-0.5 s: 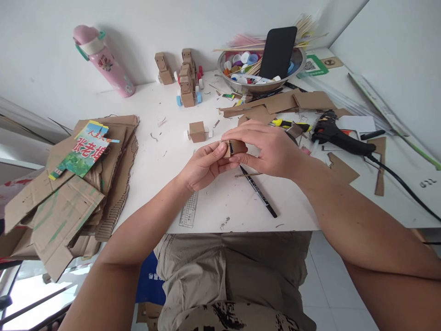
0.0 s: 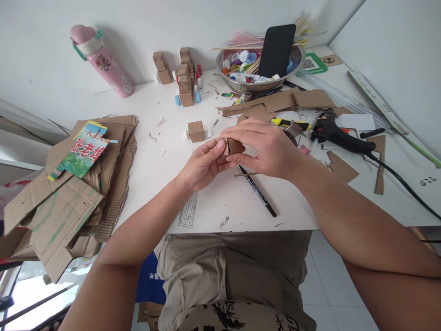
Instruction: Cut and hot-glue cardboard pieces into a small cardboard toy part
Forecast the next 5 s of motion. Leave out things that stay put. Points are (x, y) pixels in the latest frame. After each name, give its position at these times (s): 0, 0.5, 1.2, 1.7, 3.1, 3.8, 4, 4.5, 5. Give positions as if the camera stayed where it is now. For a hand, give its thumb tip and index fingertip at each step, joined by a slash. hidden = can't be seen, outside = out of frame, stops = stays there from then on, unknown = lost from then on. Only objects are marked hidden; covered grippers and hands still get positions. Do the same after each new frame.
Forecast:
left hand: (231, 137)/(229, 142) (231, 133)/(228, 143) (236, 145)/(228, 133) (234, 139)/(229, 145) (220, 133)/(231, 138) (223, 136)/(232, 138) (226, 137)/(232, 142) (228, 138)/(234, 146) (232, 142)/(236, 146)
right hand: (221, 157)/(209, 142) (222, 150)/(208, 138) (231, 147)/(209, 138) (226, 150)/(209, 138) (222, 154)/(215, 140) (225, 155)/(219, 147) (226, 157)/(220, 146) (225, 160)/(220, 147) (224, 159)/(223, 142)

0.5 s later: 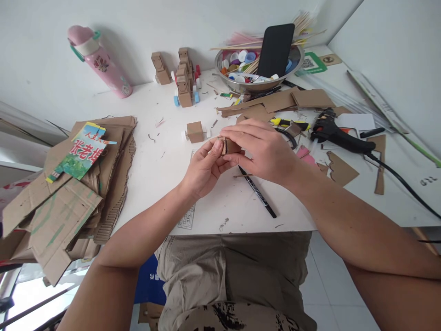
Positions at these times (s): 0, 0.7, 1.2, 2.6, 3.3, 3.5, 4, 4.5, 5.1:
left hand: (229, 134)/(227, 144) (234, 147)/(226, 134) (233, 141)/(228, 146) (219, 134)/(230, 139) (222, 137)/(231, 138) (224, 137)/(231, 143) (227, 139)/(233, 147) (231, 143)/(235, 147) (243, 149)/(223, 137)
right hand: (221, 151)/(207, 138) (230, 148)/(208, 139) (225, 151)/(208, 139) (221, 155)/(214, 141) (225, 156)/(218, 148) (225, 157)/(219, 147) (224, 161)/(219, 148) (223, 160)/(222, 143) (223, 149)/(217, 145)

